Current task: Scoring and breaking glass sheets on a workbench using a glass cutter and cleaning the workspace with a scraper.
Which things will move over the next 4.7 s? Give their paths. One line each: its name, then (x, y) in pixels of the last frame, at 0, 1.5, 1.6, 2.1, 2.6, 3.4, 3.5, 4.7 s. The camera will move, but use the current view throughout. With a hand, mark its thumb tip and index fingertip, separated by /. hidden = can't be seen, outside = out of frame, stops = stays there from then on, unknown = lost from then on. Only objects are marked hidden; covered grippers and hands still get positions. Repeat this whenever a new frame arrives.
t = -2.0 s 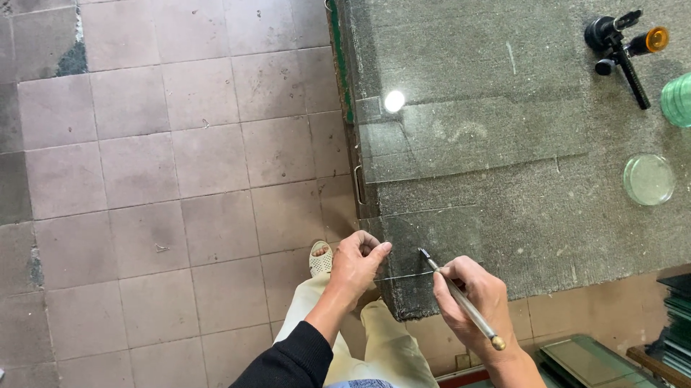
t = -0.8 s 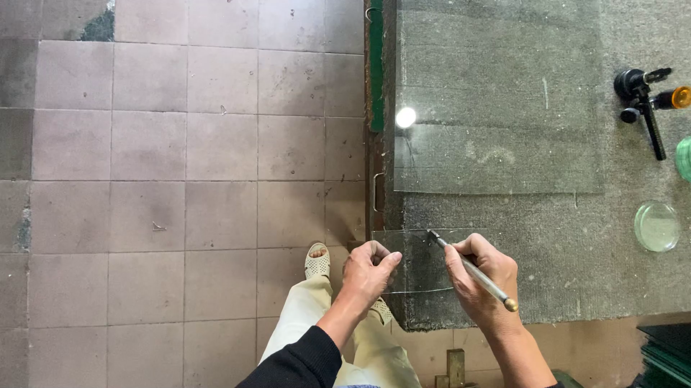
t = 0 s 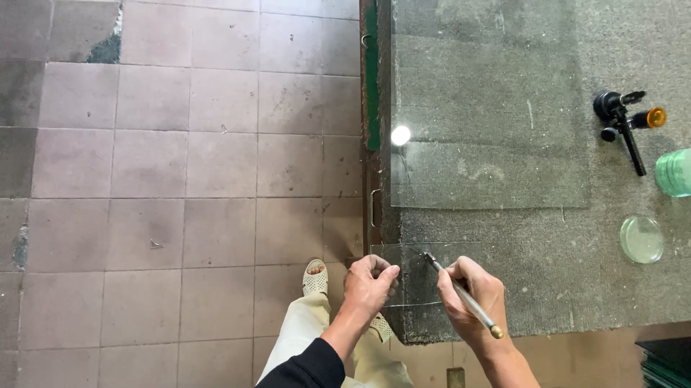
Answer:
pen-style glass cutter: (463, 295) (510, 353) (517, 366) outside outside outside outside (561, 354)
small clear glass piece: (402, 275) (427, 270) (451, 285) (550, 310) (580, 318) (558, 285) (551, 282) (518, 276)
left hand: (396, 269)/(393, 273) (406, 278)/(408, 278) (440, 288)/(439, 285) (551, 316)/(547, 311) (566, 318)/(566, 315) (547, 290)/(546, 286) (538, 285)/(540, 285) (508, 278)/(492, 259)
right hand: (443, 274)/(456, 291) (495, 335)/(478, 323) (498, 360)/(482, 356) outside outside (610, 378)/(599, 382) (605, 367)/(598, 374) (557, 327)/(563, 345)

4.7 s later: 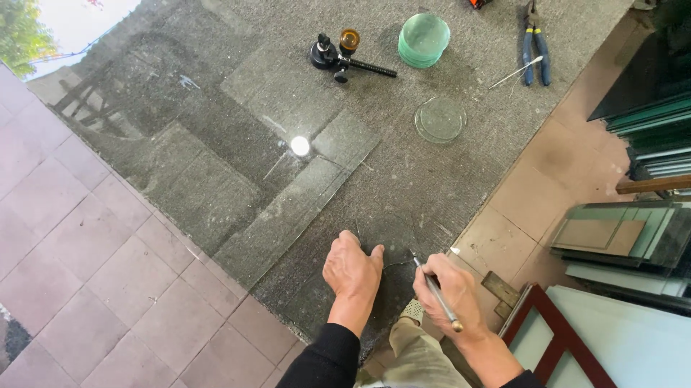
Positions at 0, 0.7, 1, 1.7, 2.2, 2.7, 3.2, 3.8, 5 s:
pen-style glass cutter: (436, 291) (518, 319) (504, 318) (546, 312) (566, 294) (580, 274) (595, 282) (562, 275) (592, 283)
small clear glass piece: (385, 239) (401, 230) (445, 245) (507, 249) (510, 245) (528, 256) (530, 249) (526, 265) (510, 225)
left hand: (381, 247)/(356, 247) (403, 240)/(373, 231) (453, 258)/(449, 259) (499, 259)/(496, 258) (504, 252)/(500, 252) (526, 263)/(523, 263) (525, 254)/(517, 248) (529, 273)/(525, 272) (498, 234)/(501, 234)
right hand: (421, 270)/(431, 283) (511, 325)/(514, 335) (510, 326)/(508, 336) (548, 309)/(542, 316) (568, 300)/(566, 312) (586, 279)/(580, 288) (581, 280)/(573, 288) (542, 271)/(545, 285) (600, 291)/(580, 303)

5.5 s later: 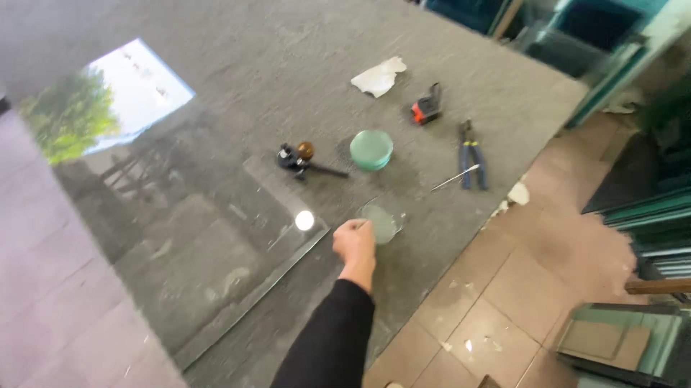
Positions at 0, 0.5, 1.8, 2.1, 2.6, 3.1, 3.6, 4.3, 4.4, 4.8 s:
pen-style glass cutter: (455, 379) (414, 365) outside outside outside outside outside outside outside outside
left hand: (367, 231)/(371, 225) outside outside outside outside outside outside outside outside outside

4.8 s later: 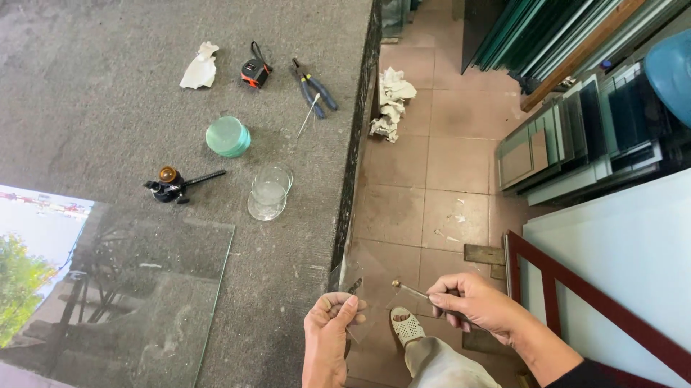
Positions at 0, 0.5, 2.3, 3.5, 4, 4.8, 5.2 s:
pen-style glass cutter: (430, 300) (438, 277) (252, 253) stops
blue-handled pliers: (311, 87) (311, 87) (311, 87) (311, 87) (347, 156) (413, 284) (377, 360)
small clear glass piece: (365, 286) (372, 269) hidden hidden (284, 362) (286, 370) (294, 360)
thin white-tipped swab stick: (309, 114) (309, 114) (309, 114) (248, 124) (259, 130) stops
left hand: (354, 298)/(354, 299) (362, 286)/(360, 287) unknown
right hand: (429, 299)/(432, 309) (442, 279)/(444, 288) (324, 116)/(322, 114) (253, 124)/(252, 122) unknown

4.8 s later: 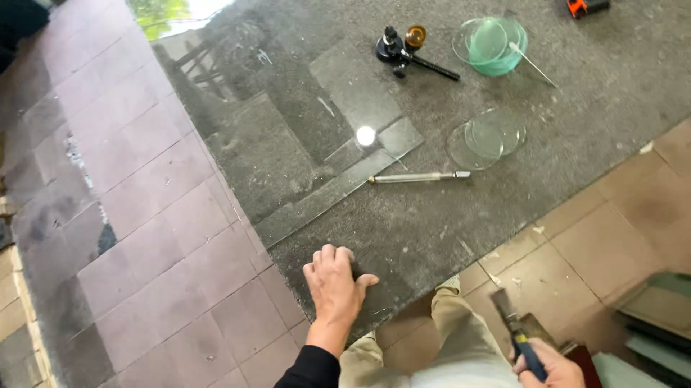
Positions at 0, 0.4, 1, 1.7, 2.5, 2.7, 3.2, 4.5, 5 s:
blue-handled pliers: (518, 336) (426, 359) (426, 351) (430, 345) (474, 355) (475, 372) (474, 381) (438, 353) (440, 355)
small clear glass piece: (362, 293) (371, 291) (373, 295) (375, 296) (400, 342) (400, 316) (370, 287) (380, 296) (380, 297)
left hand: (379, 277)/(351, 263) (393, 283)/(364, 253) (392, 284)/(364, 256) (393, 283)/(365, 258) (403, 328)/(408, 338) (394, 310)/(404, 318) (358, 303)/(364, 303) (387, 301)/(355, 278) (385, 294)/(353, 273)
right hand: (524, 372)/(517, 373) outside/(426, 383) (440, 379)/(441, 380) (447, 373)/(444, 376) (470, 382)/(459, 378) outside outside (448, 379)/(447, 380) (451, 377)/(448, 385)

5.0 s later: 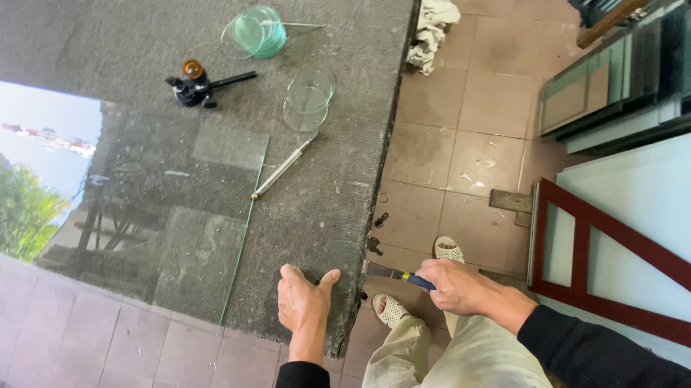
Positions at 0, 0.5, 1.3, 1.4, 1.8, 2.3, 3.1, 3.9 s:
blue-handled pliers: (404, 276) (404, 277) (420, 309) (416, 302) (410, 286) (410, 283) (437, 252) (411, 269)
small clear glass piece: (335, 276) (338, 269) (336, 278) (338, 276) (336, 271) (336, 265) (331, 281) (325, 261)
left hand: (336, 271)/(300, 277) (337, 274)/(298, 278) (338, 261)/(324, 257) (338, 259)/(310, 243) (336, 257)/(303, 243) (336, 256)/(302, 242) (345, 267)/(313, 278) (337, 253)/(299, 246)
right hand: (435, 285)/(435, 293) (438, 288)/(439, 293) (454, 329)/(451, 334) (449, 322)/(445, 327) (444, 302)/(442, 305) (441, 294)/(441, 301) (467, 268)/(457, 275) (442, 282)/(427, 284)

